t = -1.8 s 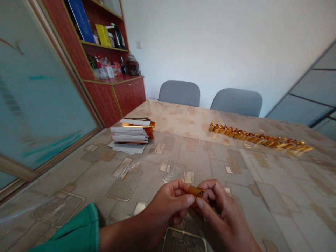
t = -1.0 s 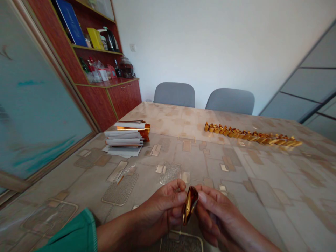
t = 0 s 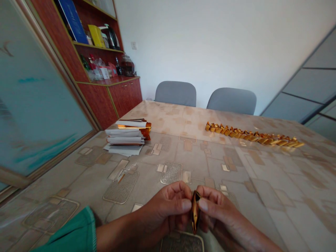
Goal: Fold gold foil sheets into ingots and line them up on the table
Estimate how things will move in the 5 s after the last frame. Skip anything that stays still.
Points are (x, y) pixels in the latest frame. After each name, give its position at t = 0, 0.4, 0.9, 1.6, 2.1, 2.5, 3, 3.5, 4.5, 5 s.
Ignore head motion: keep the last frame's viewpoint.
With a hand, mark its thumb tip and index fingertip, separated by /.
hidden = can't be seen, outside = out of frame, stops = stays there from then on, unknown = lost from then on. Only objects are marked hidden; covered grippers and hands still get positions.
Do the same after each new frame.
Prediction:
folded gold foil ingot: (195, 211) (194, 214) (190, 211) (189, 211) (194, 202) (188, 208) (191, 195) (192, 196) (197, 200) (195, 196)
left hand: (194, 207)/(189, 204) (199, 211)/(189, 206) (196, 204)/(187, 202) (198, 210)/(190, 203) (192, 197)/(191, 192) (196, 203)/(189, 198) (189, 190)/(190, 189) (188, 192)/(190, 189) (195, 206)/(190, 197) (192, 201)/(191, 190)
right hand: (199, 203)/(198, 207) (199, 204)/(195, 211) (196, 208)/(195, 209) (196, 207)/(193, 209) (198, 203)/(193, 201) (195, 210)/(192, 208) (198, 197)/(192, 195) (194, 200)/(194, 191) (195, 203)/(194, 202) (198, 202)/(197, 199)

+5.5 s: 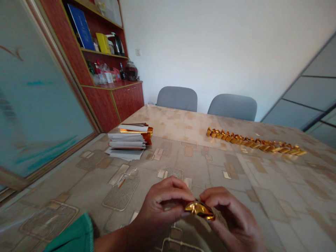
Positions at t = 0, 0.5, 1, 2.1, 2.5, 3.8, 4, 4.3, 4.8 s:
folded gold foil ingot: (200, 210) (200, 216) (195, 198) (195, 196) (198, 197) (193, 213) (193, 215) (193, 218) (192, 219)
left hand: (193, 208)/(195, 203) (193, 207)/(198, 210) (192, 204)/(190, 195) (192, 195)/(192, 185) (192, 196)/(193, 184) (192, 204)/(191, 199) (193, 206)/(192, 201) (194, 210)/(194, 204) (197, 213)/(193, 204)
right hand: (205, 211)/(205, 211) (205, 216)/(205, 224) (202, 204)/(202, 202) (195, 207)/(201, 212) (196, 208)/(201, 211) (199, 209)/(191, 209) (198, 213)/(191, 215) (201, 219)/(194, 228) (200, 217)/(191, 219)

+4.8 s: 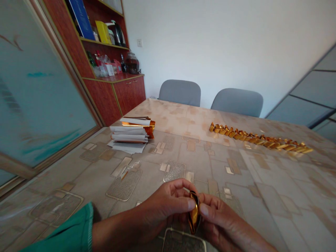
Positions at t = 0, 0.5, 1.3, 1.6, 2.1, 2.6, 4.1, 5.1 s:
folded gold foil ingot: (194, 211) (200, 215) (195, 220) (198, 209) (197, 205) (194, 209) (192, 208) (199, 190)
left hand: (200, 206)/(196, 198) (200, 208)/(200, 198) (201, 219)/(198, 201) (196, 204)/(199, 194) (197, 221)/(199, 194) (195, 214)/(199, 195) (194, 206)/(197, 194) (193, 190)/(191, 184)
right hand: (203, 210)/(193, 211) (206, 209)/(194, 217) (205, 211)/(197, 226) (204, 202)/(189, 204) (199, 199)/(181, 192) (199, 205)/(182, 197) (198, 203)/(184, 196) (195, 195)/(190, 180)

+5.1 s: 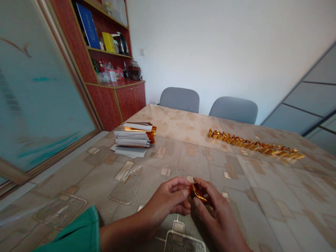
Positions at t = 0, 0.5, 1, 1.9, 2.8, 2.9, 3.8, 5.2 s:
folded gold foil ingot: (199, 193) (237, 173) (247, 178) (195, 199) (195, 218) (194, 218) (198, 218) (191, 210)
left hand: (193, 193)/(192, 188) (190, 197)/(189, 191) (191, 197)/(190, 193) (198, 193)/(192, 187) (201, 213)/(200, 202) (201, 213)/(199, 202) (199, 216)/(202, 201) (198, 209)/(199, 201)
right hand: (195, 198)/(191, 183) (235, 177)/(233, 168) (251, 188)/(258, 175) (192, 207)/(189, 190) (218, 199)/(198, 223) (213, 200)/(194, 222) (208, 214)/(192, 213) (202, 208)/(196, 219)

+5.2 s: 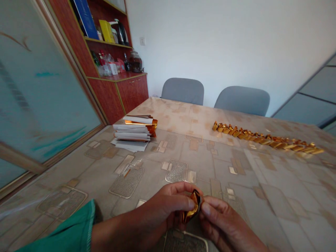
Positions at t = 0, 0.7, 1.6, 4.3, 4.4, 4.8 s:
folded gold foil ingot: (193, 206) (192, 188) (200, 182) hidden hidden hidden
left hand: (200, 208)/(201, 198) (193, 188)/(193, 183) (195, 185)/(189, 178) (151, 153)/(154, 155) (144, 141)/(148, 140) (125, 130)/(133, 130)
right hand: (204, 207)/(198, 217) (189, 212)/(190, 184) (205, 186)/(202, 184) unknown

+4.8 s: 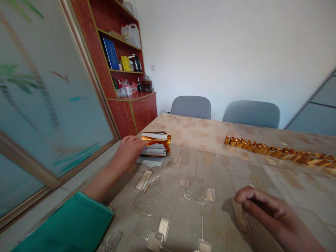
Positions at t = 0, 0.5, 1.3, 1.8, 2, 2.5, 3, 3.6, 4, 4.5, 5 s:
gold foil sheet with white back: (151, 145) (142, 135) (243, 235) (232, 225) (229, 231) (222, 223) (226, 221) (225, 222) (223, 222) stops
left hand: (145, 146)/(151, 145) (134, 138)/(137, 137) (212, 244)/(221, 251) (205, 215)/(214, 198) (209, 222)/(214, 215) (209, 241)/(205, 241) (205, 227)/(211, 228) (205, 227)/(213, 223) (204, 229)/(213, 225) (204, 229)/(212, 225) (202, 231)/(211, 225)

